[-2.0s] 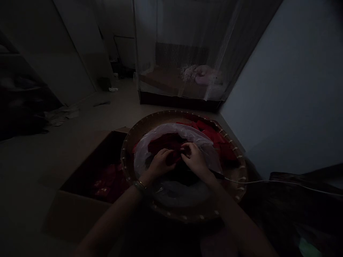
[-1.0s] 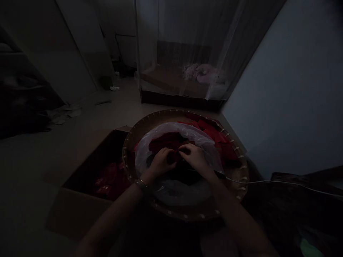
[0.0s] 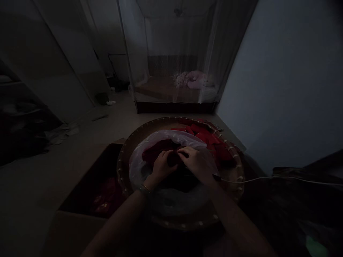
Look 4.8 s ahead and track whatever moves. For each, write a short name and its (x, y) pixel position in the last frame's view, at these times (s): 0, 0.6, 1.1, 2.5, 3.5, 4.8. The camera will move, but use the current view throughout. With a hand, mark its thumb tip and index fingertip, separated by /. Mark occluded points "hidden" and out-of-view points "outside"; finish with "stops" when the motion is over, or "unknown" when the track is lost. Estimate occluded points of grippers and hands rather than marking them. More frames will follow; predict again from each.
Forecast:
small red foil pouch: (173, 158) (172, 160) (170, 160) (164, 160) (166, 158) (170, 158)
left hand: (175, 164)/(174, 153) (175, 166)/(174, 153) (172, 163)/(176, 156) (167, 158)/(166, 158) (168, 160)/(170, 159) (169, 161)/(169, 160)
right hand: (180, 154)/(177, 153) (175, 161)/(172, 161) (177, 161)/(172, 161) (178, 170)/(172, 169) (173, 155)/(172, 152) (178, 155)/(175, 153)

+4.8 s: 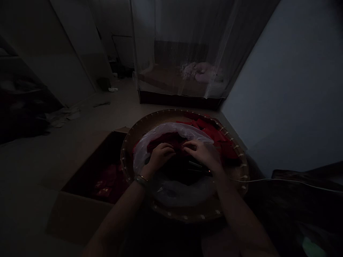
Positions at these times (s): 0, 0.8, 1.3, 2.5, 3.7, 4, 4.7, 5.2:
small red foil pouch: (176, 151) (178, 161) (173, 151) (173, 154) (166, 153) (166, 154) (171, 152) (173, 152)
left hand: (175, 154)/(174, 153) (178, 156)/(177, 153) (175, 154)/(176, 144) (175, 154)/(176, 154) (169, 150)/(170, 151) (169, 151)/(171, 152) (172, 153)/(173, 153) (173, 155)/(174, 154)
right hand: (185, 149)/(182, 146) (179, 149)/(180, 151) (179, 151)/(177, 146) (181, 155)/(177, 154) (179, 167)/(173, 165) (174, 170)/(168, 171) (183, 154)/(181, 150) (177, 150)/(175, 149)

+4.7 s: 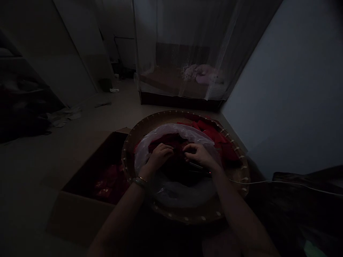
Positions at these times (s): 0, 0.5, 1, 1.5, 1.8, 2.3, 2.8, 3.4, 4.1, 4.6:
small red foil pouch: (173, 153) (174, 153) (177, 153) (173, 152) (177, 156) (178, 155) (179, 156) (184, 160) (182, 156) (181, 156)
left hand: (173, 154)/(174, 153) (174, 155)/(175, 155) (174, 155)/(175, 155) (175, 155)/(175, 147) (179, 163)/(179, 159) (179, 163)/(179, 157) (178, 164)/(179, 154) (177, 167)/(179, 157) (178, 164)/(178, 158) (178, 164)/(178, 158)
right hand: (184, 155)/(182, 151) (178, 151)/(176, 149) (183, 150)/(182, 151) (179, 153)/(178, 151) (181, 149)/(181, 149) (187, 146)/(183, 149) (189, 152)/(184, 154) (185, 165)/(182, 166) (190, 154)/(188, 153) unknown

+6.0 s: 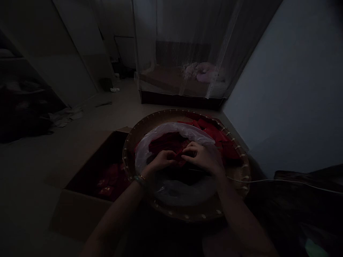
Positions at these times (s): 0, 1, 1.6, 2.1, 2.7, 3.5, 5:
black corded heat sealer: (206, 170) (206, 170) (206, 170) (206, 170) (206, 170) (207, 168) (209, 154)
left hand: (177, 163)/(178, 160) (179, 161)/(180, 159) (180, 168)/(178, 162) (181, 165)/(178, 161) (181, 168)/(181, 162) (180, 165)/(179, 160) (183, 172)/(184, 169)
right hand: (184, 155)/(182, 154) (181, 160)/(183, 163) (188, 157)/(190, 159) (182, 151)/(184, 149) (181, 158)/(180, 152) (193, 163)/(191, 154) (198, 151)/(197, 144)

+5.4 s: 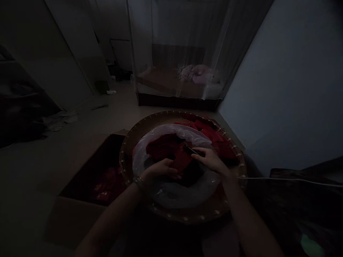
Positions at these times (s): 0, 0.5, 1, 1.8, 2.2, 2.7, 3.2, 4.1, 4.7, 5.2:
small red foil pouch: (182, 159) (180, 155) (183, 156) (95, 166) hidden hidden hidden hidden hidden hidden
black corded heat sealer: (203, 157) (209, 157) (203, 167) stops
left hand: (181, 174)/(183, 170) (178, 167)/(179, 165) (179, 171)/(181, 169) (154, 142)/(156, 138) (166, 147)/(168, 145) (175, 152)/(173, 144) (181, 152)/(182, 151) (180, 155)/(181, 152) (177, 154)/(179, 151) (176, 152)/(176, 148)
right hand: (192, 154)/(190, 149) (197, 156)/(195, 150) (192, 146)/(190, 146) (183, 151)/(183, 152) (180, 154)/(181, 152) (186, 146)/(183, 146) (183, 145)/(180, 140) (181, 149)/(181, 150) (187, 146)/(186, 146) (184, 150)/(183, 148)

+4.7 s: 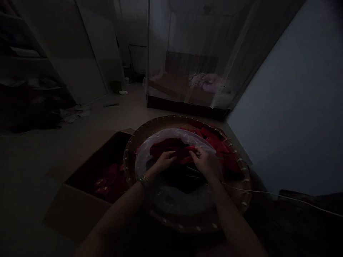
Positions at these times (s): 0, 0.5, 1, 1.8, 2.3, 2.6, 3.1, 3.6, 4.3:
small red foil pouch: (184, 153) (184, 154) (183, 155) (171, 152) (171, 152) (171, 152) (170, 152) (171, 152) (175, 157)
left hand: (180, 158)/(182, 155) (179, 156)/(179, 153) (175, 155)/(174, 142) (172, 157)/(171, 147) (172, 157)/(171, 147) (172, 157)/(170, 147) (172, 156)/(170, 147) (172, 156)/(170, 147) (176, 163)/(177, 153)
right hand: (190, 151)/(190, 151) (187, 155)/(186, 153) (190, 152)/(183, 154) (180, 180)/(172, 170) (178, 176)/(169, 171) (178, 175)/(171, 172) (176, 176)/(169, 173) (186, 155)/(183, 152) (204, 144)/(196, 143)

